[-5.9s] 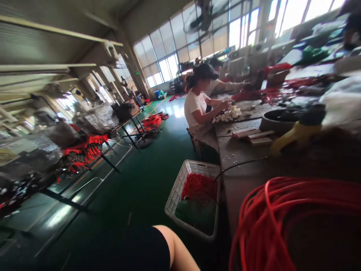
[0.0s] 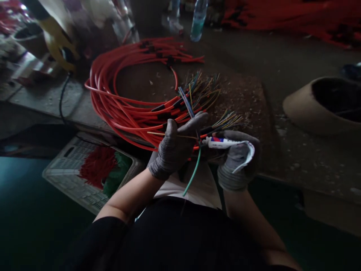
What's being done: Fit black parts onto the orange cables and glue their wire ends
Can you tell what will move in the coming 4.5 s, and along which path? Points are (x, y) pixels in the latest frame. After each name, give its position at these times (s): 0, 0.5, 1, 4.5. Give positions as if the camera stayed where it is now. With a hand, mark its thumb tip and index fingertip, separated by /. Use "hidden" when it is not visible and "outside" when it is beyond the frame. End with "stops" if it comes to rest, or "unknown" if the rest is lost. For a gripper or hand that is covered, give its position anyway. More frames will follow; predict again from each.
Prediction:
white glue tube: (228, 144) (226, 130) (224, 126) hidden
orange cable with coloured wires: (195, 148) (190, 135) (182, 139) hidden
left hand: (194, 124)/(209, 115) (211, 130)/(207, 114) (197, 101)/(195, 105) unknown
right hand: (242, 141)/(226, 136) (234, 126)/(221, 124) (230, 118)/(217, 120) unknown

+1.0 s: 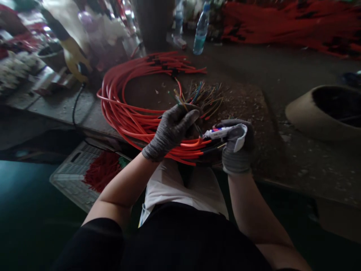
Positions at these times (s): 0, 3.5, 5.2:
white glue tube: (228, 132) hidden (197, 145)

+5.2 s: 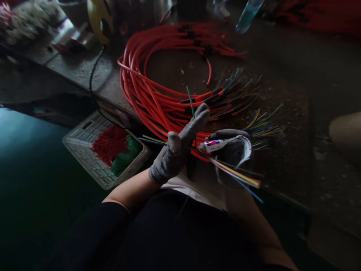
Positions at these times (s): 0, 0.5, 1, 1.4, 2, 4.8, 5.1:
white glue tube: (228, 142) (218, 144) (220, 121) (213, 122) (227, 137) hidden (216, 112)
orange cable with coloured wires: (197, 154) (196, 155) (167, 138) (167, 138) (176, 139) hidden hidden
orange cable with coloured wires: hidden hidden hidden hidden hidden (163, 99) (172, 107)
left hand: (175, 135)/(211, 112) (181, 144)/(215, 109) (184, 47)/(182, 68) (179, 42)/(180, 67) (236, 224)/(243, 211) (201, 117)/(201, 107) (179, 108)/(178, 108)
right hand: (231, 137)/(218, 135) (216, 140)/(212, 133) (228, 112)/(213, 112) (211, 114)/(203, 112) (227, 136)/(213, 135) unknown

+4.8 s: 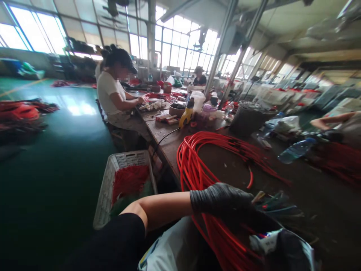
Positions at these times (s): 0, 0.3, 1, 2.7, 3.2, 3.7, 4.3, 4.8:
white glue tube: hidden (269, 235) (234, 216) (276, 262) (315, 259) outside outside outside
orange cable with coloured wires: (212, 183) (224, 199) (204, 212) (218, 208) (230, 209) (244, 235) hidden hidden
orange cable with coloured wires: hidden hidden hidden hidden hidden hidden (286, 262) outside
left hand: (244, 224)/(246, 213) (232, 206)/(229, 203) (224, 231)/(225, 195) (244, 249)/(262, 246) (214, 200)/(218, 198) (241, 241)/(242, 228) (263, 261)/(272, 246) unknown

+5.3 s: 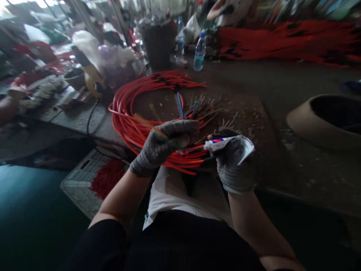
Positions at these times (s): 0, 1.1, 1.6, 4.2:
white glue tube: (228, 142) (197, 139) (214, 154) (231, 134)
orange cable with coloured wires: (189, 150) (173, 149) (179, 152) hidden
left hand: (189, 137)/(199, 125) (180, 108)/(184, 109) (217, 207)/(229, 207) (192, 133)/(193, 136)
right hand: (231, 138)/(217, 133) (192, 137)/(188, 131) (208, 152)/(202, 152) (222, 130)/(208, 124)

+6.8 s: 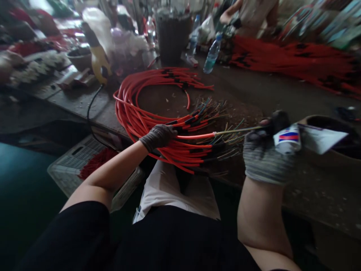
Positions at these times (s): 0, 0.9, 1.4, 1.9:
white glue tube: (302, 139) (246, 140) (233, 126) (212, 133)
orange cable with coloured wires: hidden (178, 124) (190, 128) (174, 125)
left hand: (172, 136)/(175, 135) (202, 129)/(197, 128) (194, 130)/(193, 130) (183, 117)/(179, 122)
right hand: (302, 127)/(280, 117) (249, 135)/(237, 135) (231, 122)/(214, 121) (210, 120)/(187, 126)

